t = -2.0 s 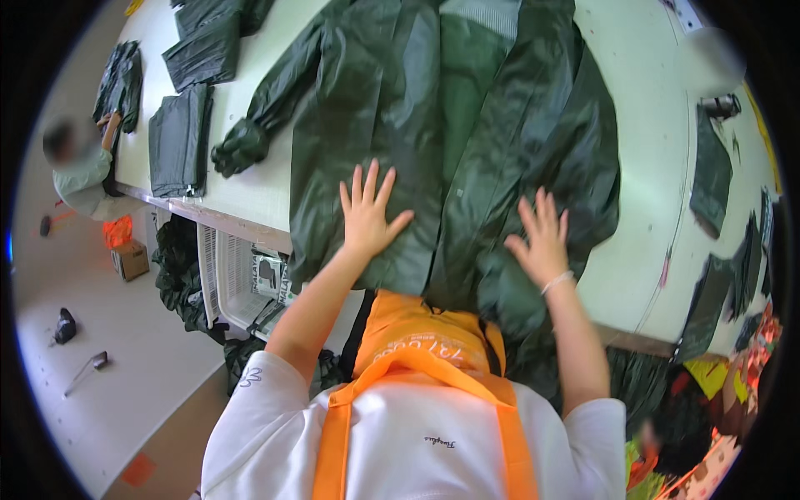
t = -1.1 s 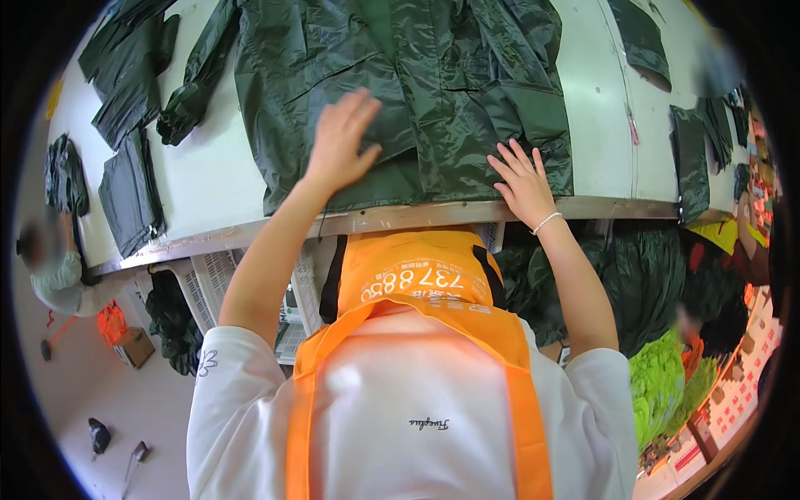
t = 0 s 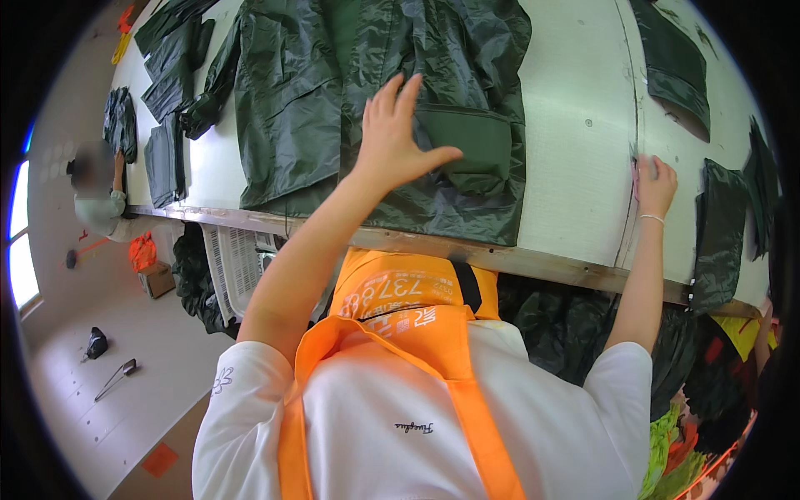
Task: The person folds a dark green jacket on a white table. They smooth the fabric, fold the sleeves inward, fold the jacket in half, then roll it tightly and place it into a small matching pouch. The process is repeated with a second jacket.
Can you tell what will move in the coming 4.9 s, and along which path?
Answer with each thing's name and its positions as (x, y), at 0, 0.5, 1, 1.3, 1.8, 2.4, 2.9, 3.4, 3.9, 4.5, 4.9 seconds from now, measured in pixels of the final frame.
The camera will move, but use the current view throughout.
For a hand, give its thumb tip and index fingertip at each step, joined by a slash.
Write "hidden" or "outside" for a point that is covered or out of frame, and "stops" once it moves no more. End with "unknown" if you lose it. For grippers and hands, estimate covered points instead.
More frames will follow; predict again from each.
dark green jacket: (381, 94) (388, 80) (363, 91) (356, 92) (355, 93) (358, 91) (358, 90) (357, 92) (357, 94) (353, 100) (344, 97)
pink thread snips: (636, 172) (632, 167) (545, 128) (453, 112) (454, 122) (469, 118) (472, 134) (469, 134) (477, 138) (485, 167) (490, 188)
left hand: (448, 147)/(418, 80) (444, 143)/(440, 102) (386, 165)/(400, 127) (400, 160)/(407, 118) (432, 132)/(429, 116) (440, 133)/(432, 129) (445, 132)/(440, 127) (444, 137)/(442, 128) (444, 122)/(450, 101) (483, 121)/(479, 118) (413, 87)/(401, 75)
right hand: (646, 159)/(657, 156) (630, 167)/(637, 167) (530, 126)/(526, 122) (432, 129)/(431, 120) (443, 123)/(447, 119) (448, 114)/(461, 111) (472, 140)/(480, 130) (471, 141)/(476, 132) (448, 162)/(455, 133) (515, 89)/(524, 89) (451, 189)/(474, 182)

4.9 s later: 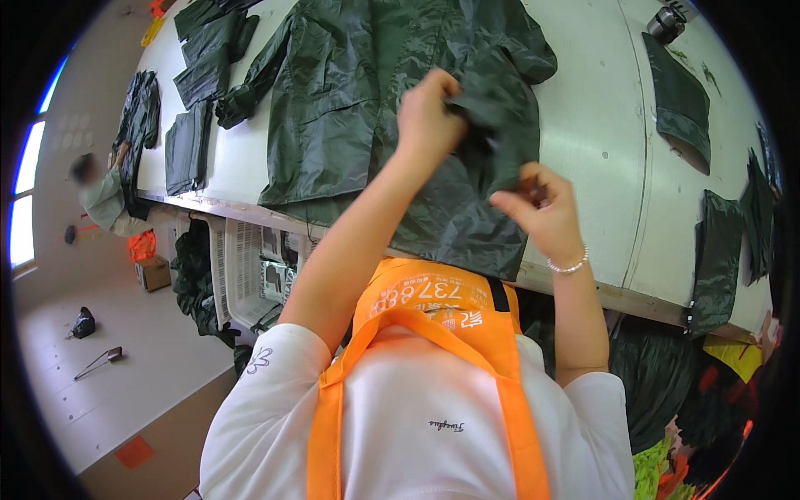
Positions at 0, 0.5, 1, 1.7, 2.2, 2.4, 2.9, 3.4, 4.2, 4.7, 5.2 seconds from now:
dark green jacket: (400, 106) (408, 106) (413, 105) (419, 120) (355, 110) (357, 102) (315, 94) (303, 100) (327, 101) stops
pink thread snips: (536, 192) (603, 217) (590, 249) (546, 220) (543, 227) (526, 228) (310, 165) (283, 147) (282, 141) (273, 140) (282, 132)
left hand: (460, 107)/(451, 94) (438, 149)/(421, 150) (497, 180)/(495, 176) (512, 209)/(512, 211) (496, 252)/(508, 225) (345, 124)/(335, 106) (258, 132)/(241, 128) (264, 150)/(268, 135) (282, 133)/(290, 132) (275, 129)/(282, 132) (273, 125)/(277, 129)
right hand: (493, 198)/(513, 193) (584, 197)/(598, 206) (573, 235)/(587, 233) (543, 234)/(550, 219) (521, 230)/(529, 224) (514, 223)/(518, 227) (301, 163)/(303, 148) (274, 153)/(280, 146) (278, 144)/(287, 139) (270, 142)/(277, 137) (272, 138)/(283, 126)

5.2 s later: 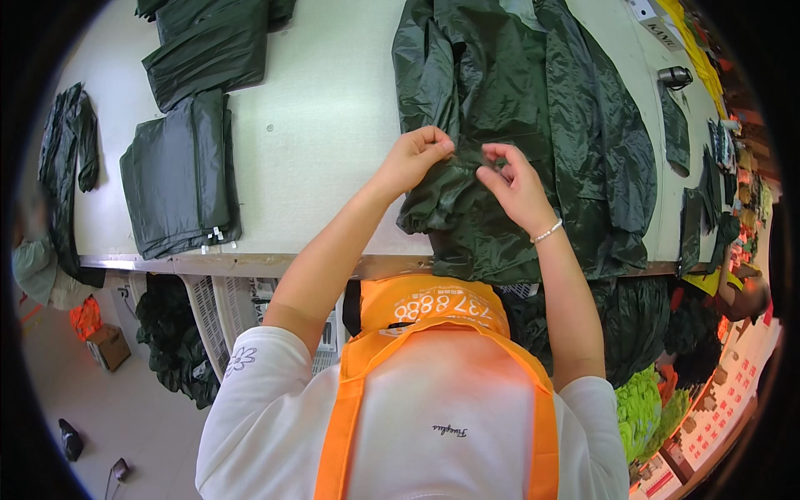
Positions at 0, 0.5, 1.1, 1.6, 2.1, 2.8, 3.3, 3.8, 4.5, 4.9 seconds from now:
dark green jacket: (525, 131) (524, 140) (540, 139) (535, 140) (535, 142) (538, 144) (538, 144) (539, 134) (541, 149) (567, 169)
pink thread snips: (498, 166) (488, 172) hidden hidden (564, 219) (498, 231) (504, 218) (665, 203) (671, 222) (671, 222)
left hand: (450, 147)/(450, 152) (333, 347)/(328, 342) (485, 204)/(481, 172) (410, 180)/(406, 186) (392, 167)/(394, 162) (455, 225)/(461, 223) (408, 215)/(406, 213) (475, 276)/(469, 283) (547, 205)/(531, 210) (505, 203)/(491, 183)
right hand: (478, 171)/(484, 155) (464, 169)/(480, 169) (493, 146)/(507, 150) (539, 164)/(547, 166) (537, 198)/(548, 207) (492, 229)/(494, 218) (491, 222)/(500, 205) (658, 202)/(663, 200) (623, 232)/(620, 212) (543, 248)/(551, 215)

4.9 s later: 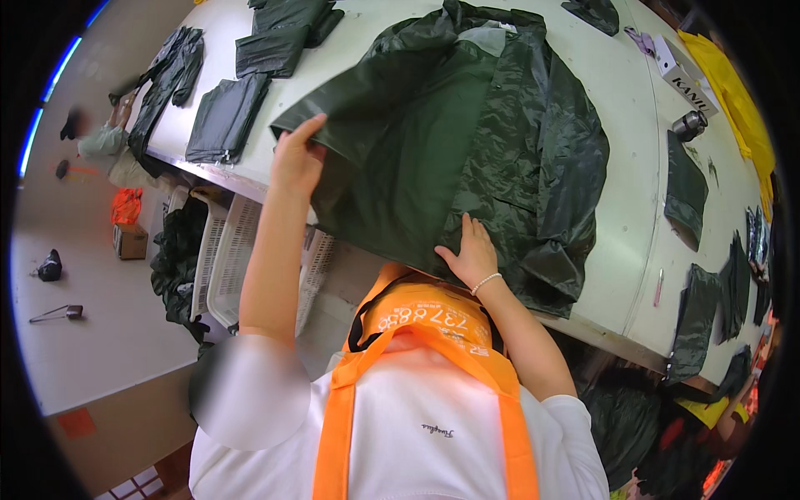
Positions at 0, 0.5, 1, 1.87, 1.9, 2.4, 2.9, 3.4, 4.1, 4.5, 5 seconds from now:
dark green jacket: (469, 156) (444, 152) (449, 157) (461, 169) (462, 170) (467, 174) (466, 176) (464, 184) (463, 190) (465, 190) (460, 178)
left hand: (320, 120)/(322, 112) (374, 225)/(380, 218) (403, 210)/(404, 220) (452, 237)/(453, 237) (454, 237)/(456, 239) (461, 239)/(464, 240) (462, 246)/(461, 247) (450, 247)/(453, 244) (443, 250)/(443, 252) (446, 262)/(441, 251) (422, 302)/(414, 277)
right hand: (445, 244)/(465, 216) (403, 196)/(400, 195) (448, 230)/(471, 225) (462, 249)/(464, 271) (462, 250)/(463, 272) (457, 255)/(463, 261) (458, 259)/(454, 269) (459, 269)/(455, 273) (452, 263)/(449, 270) (457, 262)/(453, 268) (460, 223)/(459, 218)

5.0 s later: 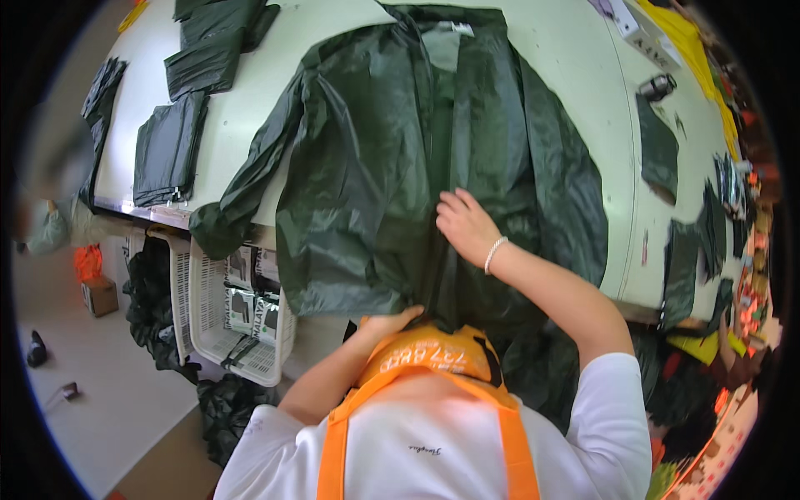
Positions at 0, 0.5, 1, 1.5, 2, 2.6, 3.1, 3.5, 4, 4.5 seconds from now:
dark green jacket: (438, 175) (413, 181) (416, 148) (422, 131) (422, 126) (420, 139) (423, 152) (421, 148) (415, 149) (413, 154)
left hand: (420, 309)/(404, 283) (425, 341)/(405, 330) (398, 134)/(398, 145) (427, 65)/(412, 77) (437, 63)/(433, 73) (435, 101)/(419, 96) (423, 147)/(409, 152) (431, 139)/(419, 148) (368, 183)/(356, 148) (348, 127)/(339, 96)
right hand: (449, 226)/(446, 220) (452, 41)/(455, 41) (434, 69)/(449, 57) (438, 77)/(445, 75) (441, 70)/(443, 70) (438, 134)/(441, 107) (444, 162)/(449, 157) (432, 151)/(436, 153) (453, 175)/(463, 166) (507, 157)/(530, 141)

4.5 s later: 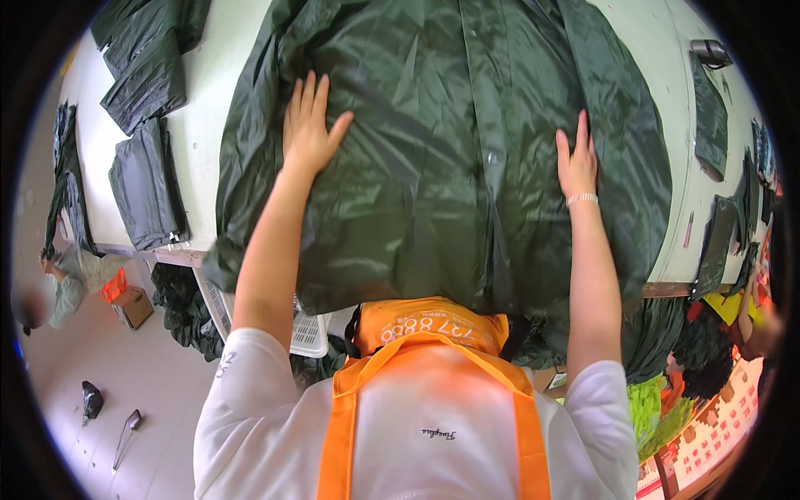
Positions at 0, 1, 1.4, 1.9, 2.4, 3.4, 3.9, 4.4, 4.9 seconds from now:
dark green jacket: (444, 144) (476, 126) (469, 146) (465, 163) (467, 167) (456, 131) (395, 156) (460, 440) (504, 476)
left hand: (350, 116)/(326, 78) (494, 109)/(475, 114) (491, 96)/(482, 108) (466, 310)/(456, 323) (461, 272)/(466, 269) (415, 289)/(404, 279) (506, 167)/(473, 153) outside outside
right hand: (559, 136)/(586, 114) (501, 120)/(502, 116) (480, 118)/(491, 117) (487, 174)/(499, 161) (508, 288)/(506, 280) (597, 220)/(590, 209) (544, 187)/(515, 168) (553, 297)/(544, 270) (696, 407)/(702, 390)

